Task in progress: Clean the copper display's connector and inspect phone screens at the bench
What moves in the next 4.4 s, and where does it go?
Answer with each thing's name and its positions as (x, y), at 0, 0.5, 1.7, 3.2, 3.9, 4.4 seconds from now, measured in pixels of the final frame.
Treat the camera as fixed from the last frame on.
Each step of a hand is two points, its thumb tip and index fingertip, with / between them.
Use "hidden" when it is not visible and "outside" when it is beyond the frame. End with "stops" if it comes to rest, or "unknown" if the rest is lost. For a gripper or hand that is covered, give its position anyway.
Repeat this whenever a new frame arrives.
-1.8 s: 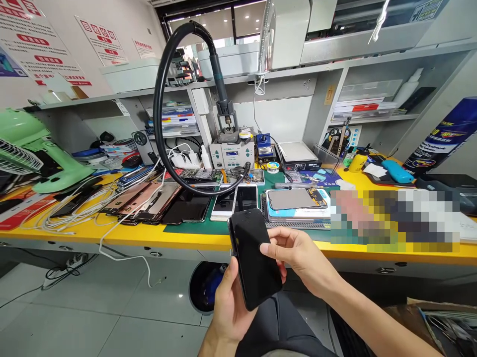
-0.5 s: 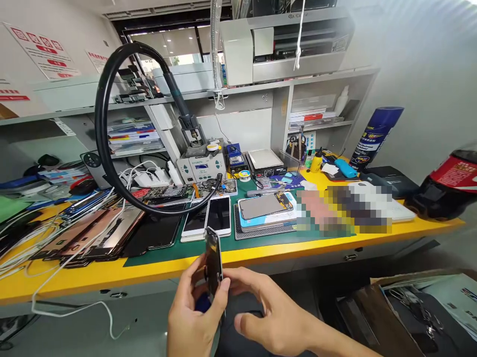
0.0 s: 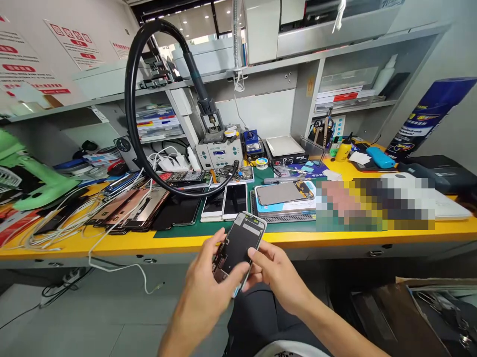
stack of phone screen assemblies: (240, 250) (233, 257) (237, 266) (241, 270) (236, 267) (235, 269)
left hand: (239, 258)/(224, 228) (218, 250)/(216, 251) (218, 258)/(224, 247) (233, 264)/(233, 254) (230, 264)/(228, 253) (228, 265)/(226, 253)
right hand: (249, 247)/(238, 247) (251, 244)/(245, 250) (241, 256)/(241, 250) (247, 263)/(245, 245) (249, 267)/(246, 255) (253, 269)/(246, 260)

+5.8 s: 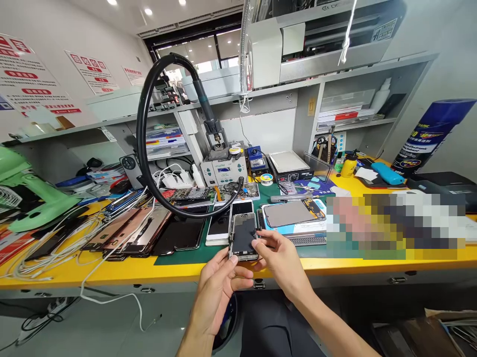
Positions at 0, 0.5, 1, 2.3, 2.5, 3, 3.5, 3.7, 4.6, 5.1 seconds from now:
stack of phone screen assemblies: (244, 236) (242, 229) (241, 228) (241, 221) stops
left hand: (240, 255)/(239, 248) (235, 251)/(229, 240) (235, 249)/(228, 237) (237, 242)/(230, 232) (238, 241)/(229, 231) (238, 242)/(228, 231) (230, 237)/(230, 227) (230, 231)/(230, 224) (229, 237)/(233, 226) (226, 237)/(231, 228)
right hand: (253, 237)/(257, 233) (253, 245)/(255, 233) (252, 246)/(251, 233) (251, 240)/(250, 226) stops

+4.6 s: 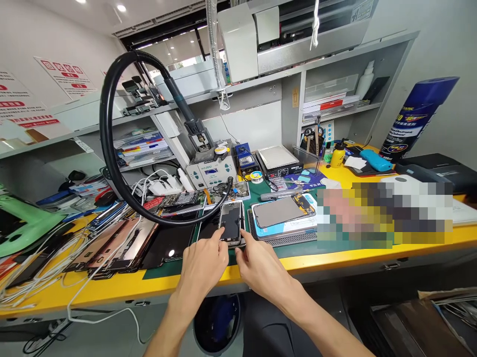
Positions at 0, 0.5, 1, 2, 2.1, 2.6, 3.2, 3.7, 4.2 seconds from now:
stack of phone screen assemblies: (231, 224) (231, 224) (231, 225) (247, 237) stops
grey display panel with gold flex board: (282, 210) (282, 210) (282, 210) (282, 210) (282, 210) (282, 212) (284, 216) (283, 209) (283, 197)
left hand: (218, 243)/(223, 230) (214, 244)/(220, 232) (213, 240)/(221, 230) (267, 223)/(267, 204) (267, 223)/(267, 205) (267, 225)/(268, 206) (265, 229)/(274, 212) (260, 216)/(267, 206) (262, 206)/(264, 208)
right hand: (241, 248)/(238, 232) (241, 250)/(239, 231) (240, 249)/(238, 231) (329, 208)/(315, 199) (328, 208)/(314, 200) (326, 213)/(312, 201) (330, 222)/(316, 207) (325, 210)/(314, 195) (313, 199)/(305, 198)

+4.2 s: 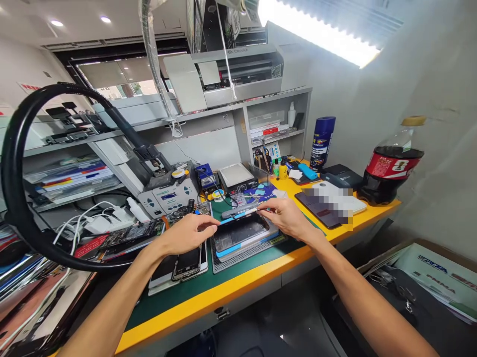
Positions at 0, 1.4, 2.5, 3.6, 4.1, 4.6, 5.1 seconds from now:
grey display panel with gold flex board: (238, 213) (249, 222) (275, 191) (270, 222) (265, 223) stops
dark phone screen with worn backing: (241, 234) hidden (247, 233) (198, 212) (226, 242) (231, 241) (228, 239)
left hand: (217, 227)/(222, 228) (219, 246)/(228, 242) (236, 254)/(239, 242) (209, 233)/(211, 234) (206, 235)/(215, 233) (215, 230)/(221, 230) (160, 215)/(170, 208)
right hand: (261, 211)/(256, 211) (277, 209)/(266, 205) (291, 210)/(296, 205) (275, 238)/(281, 238) (271, 240)/(274, 242) (262, 251)/(255, 252) (243, 256)/(244, 258)

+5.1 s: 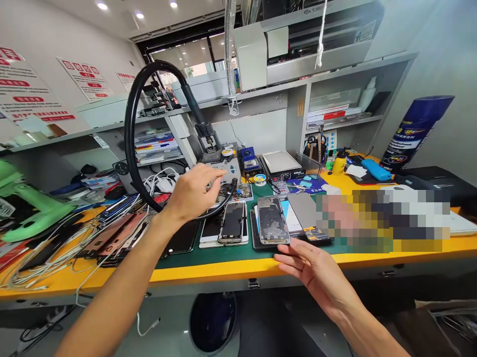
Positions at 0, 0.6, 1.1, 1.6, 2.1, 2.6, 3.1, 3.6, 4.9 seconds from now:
stack of phone screen assemblies: (233, 222) (233, 222) (231, 219) (233, 219) (236, 220) (234, 222) (233, 224) (234, 227) (253, 223)
left hand: (221, 184)/(229, 179) (226, 245)/(230, 239) (218, 234)/(223, 230) (219, 238)/(224, 235) (224, 245)/(228, 242) (226, 246)/(230, 241) (223, 253)/(230, 249) (232, 206)/(233, 200) (254, 195)/(250, 200)
right hand: (289, 241)/(287, 243) (278, 243)/(276, 248) (264, 260)/(258, 264) (262, 267)/(256, 274) (256, 261)/(252, 259) (240, 252)/(244, 242) (240, 246)/(234, 253) (236, 239)/(232, 245) (253, 240)/(257, 245)

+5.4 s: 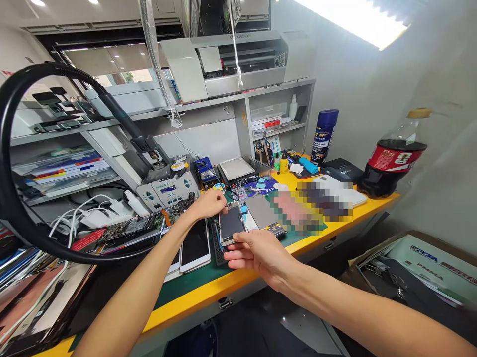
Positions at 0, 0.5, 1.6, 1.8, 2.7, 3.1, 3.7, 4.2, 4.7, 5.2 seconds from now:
stack of phone screen assemblies: (231, 224) (231, 226) (232, 227) (231, 227) (230, 227) (229, 231) (230, 233) (235, 233) stops
dark phone screen with worn backing: (233, 230) (233, 230) (233, 230) (233, 230) (233, 230) (233, 230) (228, 253) (235, 253) (240, 251) (240, 253)
left hand: (233, 203)/(228, 206) (230, 206)/(225, 210) (229, 207)/(225, 214) (230, 206)/(225, 214) (232, 205)/(224, 214) (228, 203)/(227, 216) (234, 208)/(241, 208) (231, 214)/(237, 210) (215, 227)/(231, 210) (211, 226)/(237, 210)
right hand: (234, 235)/(235, 238) (233, 234)/(232, 240) (246, 235)/(247, 248) (245, 239)/(245, 246) (244, 239)/(243, 250) (242, 248)/(240, 259) (237, 251)/(233, 266) (248, 247)/(244, 254) (251, 241)/(253, 253) (248, 245)/(251, 255)

